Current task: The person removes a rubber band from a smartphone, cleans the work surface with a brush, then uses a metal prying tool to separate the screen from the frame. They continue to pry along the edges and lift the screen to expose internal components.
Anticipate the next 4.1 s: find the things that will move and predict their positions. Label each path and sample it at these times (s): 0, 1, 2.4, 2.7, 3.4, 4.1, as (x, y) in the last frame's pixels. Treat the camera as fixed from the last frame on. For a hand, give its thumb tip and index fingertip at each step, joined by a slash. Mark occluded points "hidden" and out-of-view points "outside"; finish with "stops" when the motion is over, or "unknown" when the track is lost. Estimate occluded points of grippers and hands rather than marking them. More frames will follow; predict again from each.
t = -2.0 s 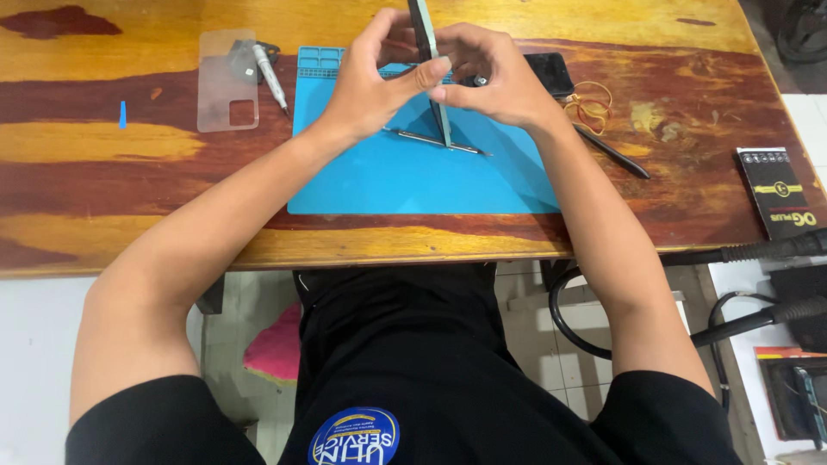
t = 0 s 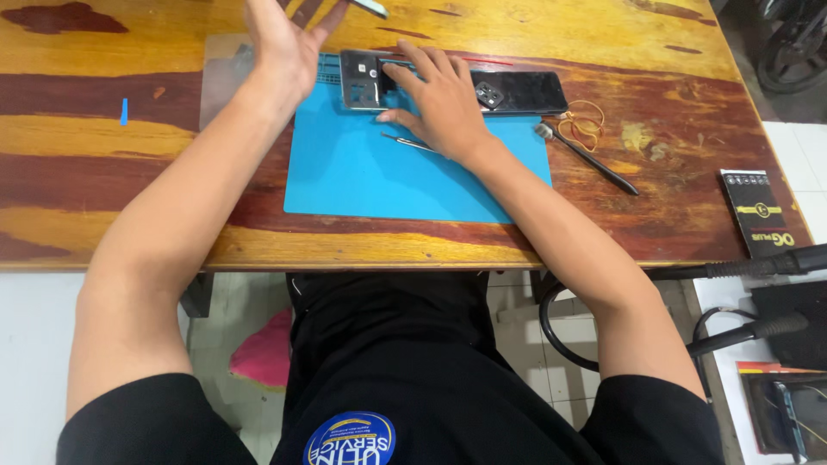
opened smartphone body with battery: (367, 5) (359, 17) (392, 60) (395, 68) (402, 74) (402, 70)
phone housing frame with black camera cover: (377, 81) (386, 86) (427, 82) stops
left hand: outside outside (375, 9)/(376, 13) (383, 10)/(383, 19) (410, 50)/(400, 32) (427, 71)/(407, 34)
right hand: (381, 122)/(388, 67) (397, 141)/(420, 79) (413, 99)/(415, 74) (408, 102)/(407, 84) (417, 113)/(405, 63) (425, 100)/(415, 96)

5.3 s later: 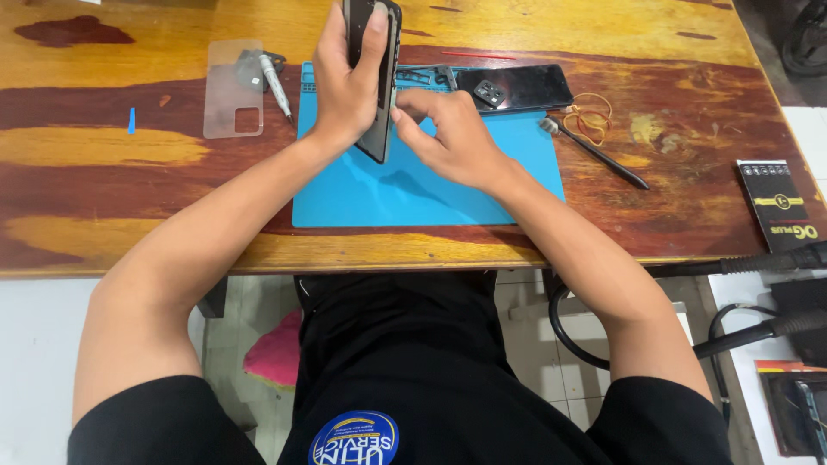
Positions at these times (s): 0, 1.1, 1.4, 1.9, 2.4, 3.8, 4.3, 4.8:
opened smartphone body with battery: (375, 78) (386, 81) (386, 78) (387, 82) (389, 84) (358, 71) (363, 69) (369, 70)
pale green phone side strip: (392, 110) hidden hidden hidden hidden (375, 74) (377, 73) (381, 76)
left hand: (378, 17)/(378, 30) (399, 30)/(383, 38) (399, 40)/(374, 43) (399, 43)/(379, 46) (400, 42)/(384, 37) (311, 10)/(338, 39) (314, 10)/(338, 35) (317, 11)/(337, 18)
right hand: (395, 115)/(395, 110) (404, 119)/(403, 109) (401, 119)/(405, 113) (400, 116)/(399, 115) (405, 116)/(403, 116) (386, 134)/(378, 89) (390, 131)/(391, 115) (393, 128)/(393, 109)

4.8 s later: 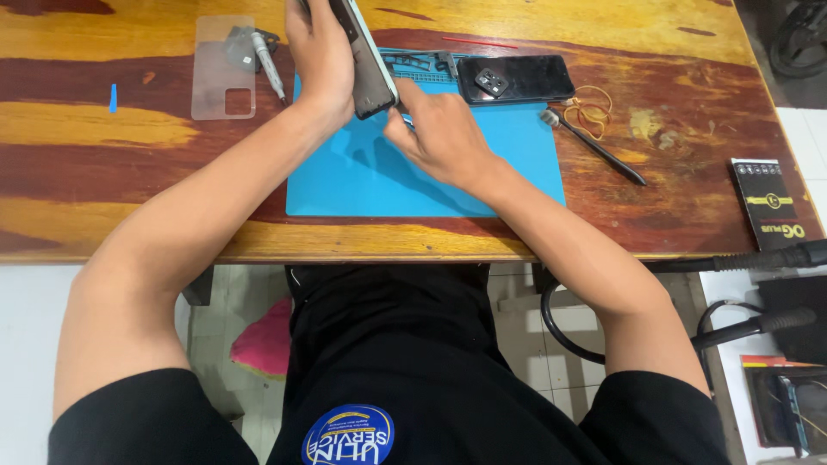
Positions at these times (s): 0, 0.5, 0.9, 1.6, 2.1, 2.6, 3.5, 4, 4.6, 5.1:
opened smartphone body with battery: (364, 52) (356, 59) (365, 64) (363, 67) (307, 45) (338, 70) (290, 59) (276, 56) (272, 98) (272, 98)
pale green phone side strip: (377, 58) (381, 63) (381, 66) (381, 69) (412, 54) (453, 50) (437, 63) (439, 58) (456, 42) (451, 42)
slim metal prying tool: (408, 121) (408, 121) (408, 121) (408, 121) (408, 121) (408, 121) (408, 121) (408, 121) (408, 121) (472, 148)
left hand: outside outside/(335, 3) outside/(336, 24) outside/(347, 16) outside/(334, 17) (371, 7)/(379, 37) unknown
right hand: (388, 113)/(389, 93) (393, 110)/(389, 66) (397, 116)/(382, 95) (391, 108)/(389, 108) (425, 85)/(428, 70) (479, 60)/(477, 50) (464, 74)/(460, 63) (467, 69)/(464, 60) (487, 48)/(485, 43) (483, 48)/(483, 44)

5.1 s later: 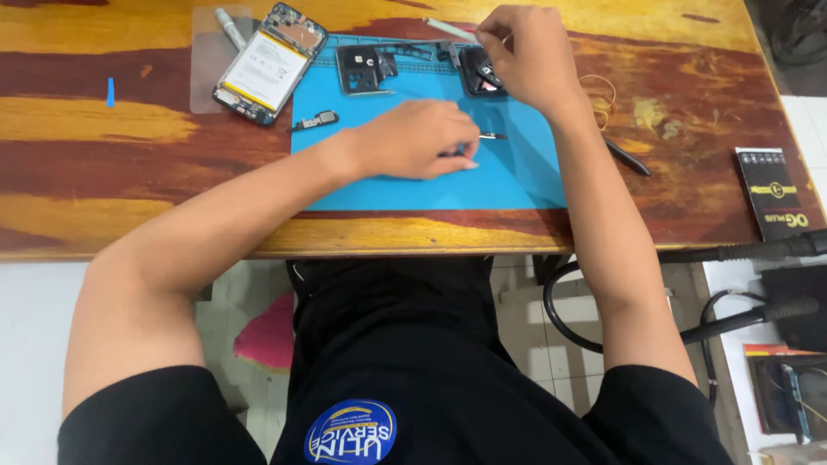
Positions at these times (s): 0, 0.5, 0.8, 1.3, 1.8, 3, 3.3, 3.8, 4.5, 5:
phone housing frame with black camera cover: (384, 68) (387, 56) (386, 74) (386, 83) (390, 80) stops
pale green phone side strip: (452, 30) (432, 62) (413, 95) (405, 113) stops
slim metal prying tool: (476, 137) (452, 128) stops
left hand: (466, 165)/(454, 149) (370, 98)/(349, 41) (351, 119)/(333, 54) (354, 125)/(344, 54) (360, 124)/(352, 52) (360, 113)/(375, 97) (359, 114)/(376, 98) (360, 114)/(376, 99) stops
right hand: (484, 36)/(485, 32) (465, 61)/(461, 52) (445, 94)/(443, 87) (440, 114)/(436, 109) (446, 109)/(443, 104) (444, 114)/(442, 107) (444, 112)/(442, 106) (443, 114)/(441, 107) stops

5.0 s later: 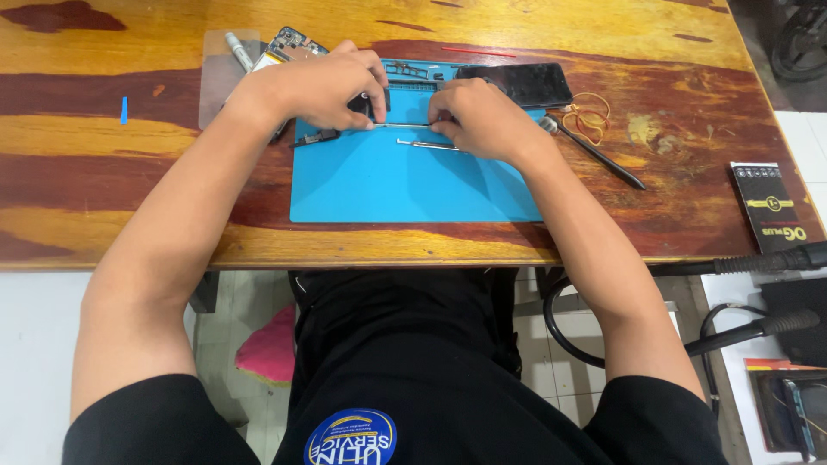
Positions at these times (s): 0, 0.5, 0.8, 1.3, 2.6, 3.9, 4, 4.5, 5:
right hand: (438, 131)/(437, 123) (477, 94)/(461, 75) (466, 98)/(441, 80) (470, 117)/(443, 85) (459, 137)/(441, 87) (451, 136)/(438, 93) (446, 138)/(439, 107) (434, 135)/(433, 128) (435, 133)/(437, 128)

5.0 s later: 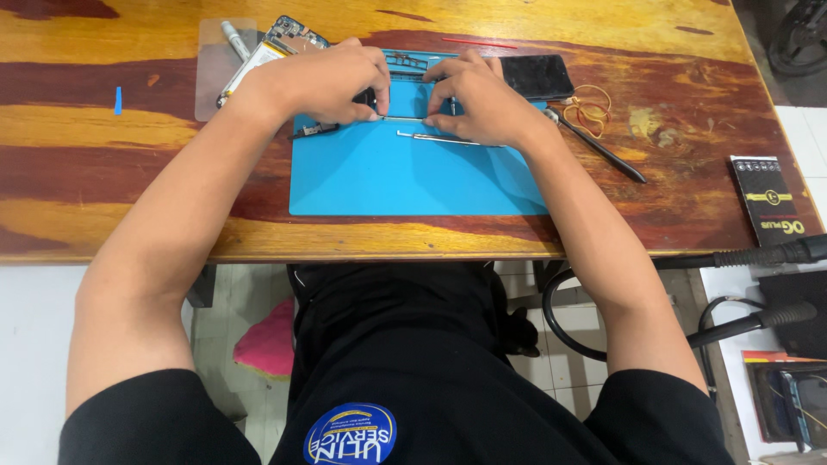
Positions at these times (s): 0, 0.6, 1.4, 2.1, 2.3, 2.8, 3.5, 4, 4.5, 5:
opened smartphone body with battery: (270, 58) (270, 58) (270, 58) (273, 71) (275, 70) (293, 46) (346, 16) (324, 47) (333, 48) (341, 87)
slim metal prying tool: (448, 139) (448, 139) (448, 139) (448, 139) (448, 139) (448, 139) (448, 139) (440, 137) (476, 136) (457, 112)
black-handled cleaning brush: (597, 146) (597, 146) (597, 146) (597, 146) (597, 146) (597, 135) (572, 24) (461, 108) (457, 104) (482, 147)
left hand: (369, 120)/(377, 113) (370, 121)/(378, 114) (355, 77)/(359, 61) (295, 82)/(240, 52) (298, 62)/(259, 48) (313, 31)/(304, 24) outside outside/(360, 0) outside (316, 26)/(372, 58)
right hand: (435, 126)/(436, 121) (430, 126)/(435, 124) (476, 99)/(460, 78) (505, 58)/(506, 39) (556, 38)/(559, 26) (566, 124)/(576, 111) (536, 29)/(550, 19) (466, 148)/(461, 132) (456, 139)/(458, 122) (451, 131)/(457, 112)

